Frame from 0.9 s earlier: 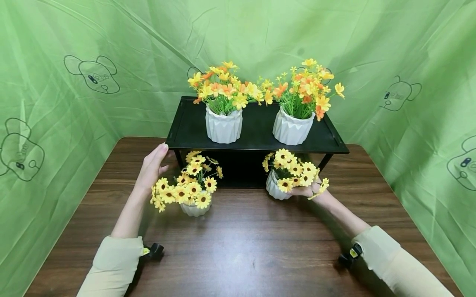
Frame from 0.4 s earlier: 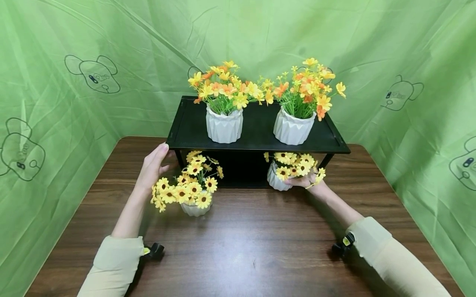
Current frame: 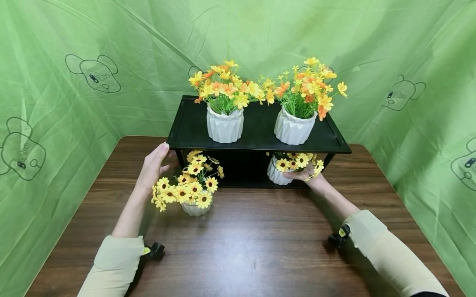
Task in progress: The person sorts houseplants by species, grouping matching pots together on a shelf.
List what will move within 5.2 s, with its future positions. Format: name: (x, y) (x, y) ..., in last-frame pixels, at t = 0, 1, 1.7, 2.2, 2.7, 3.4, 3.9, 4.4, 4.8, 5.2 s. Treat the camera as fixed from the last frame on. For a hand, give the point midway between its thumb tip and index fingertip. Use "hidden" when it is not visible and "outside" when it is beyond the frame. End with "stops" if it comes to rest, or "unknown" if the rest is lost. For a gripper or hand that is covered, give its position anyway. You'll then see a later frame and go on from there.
right hand: (285, 166) (282, 164) (281, 168) (281, 168) (292, 172) (299, 181) (285, 189) (263, 191) (244, 191) (231, 193)

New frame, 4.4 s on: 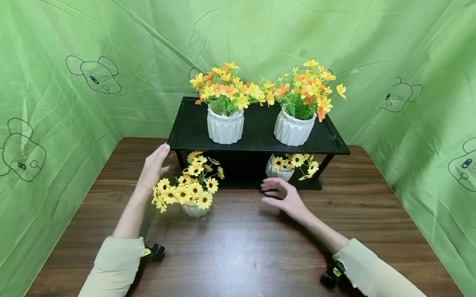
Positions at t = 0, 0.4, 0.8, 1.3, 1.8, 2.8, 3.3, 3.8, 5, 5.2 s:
white pot of yellow dark-centered daisies: (194, 196) (194, 196) (194, 196) (194, 196) (194, 196) (194, 195) (194, 195) (193, 195) (212, 182) (213, 179)
right hand: (263, 192) (244, 191) (231, 194) (215, 194) (207, 194) (198, 194) (194, 196) (195, 194) (212, 183) (215, 180)

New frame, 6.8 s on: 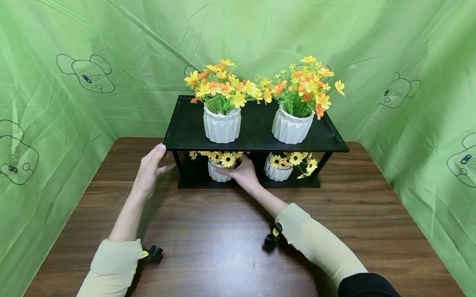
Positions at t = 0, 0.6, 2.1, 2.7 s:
right hand: (220, 161) (219, 162) (223, 166) (233, 173)

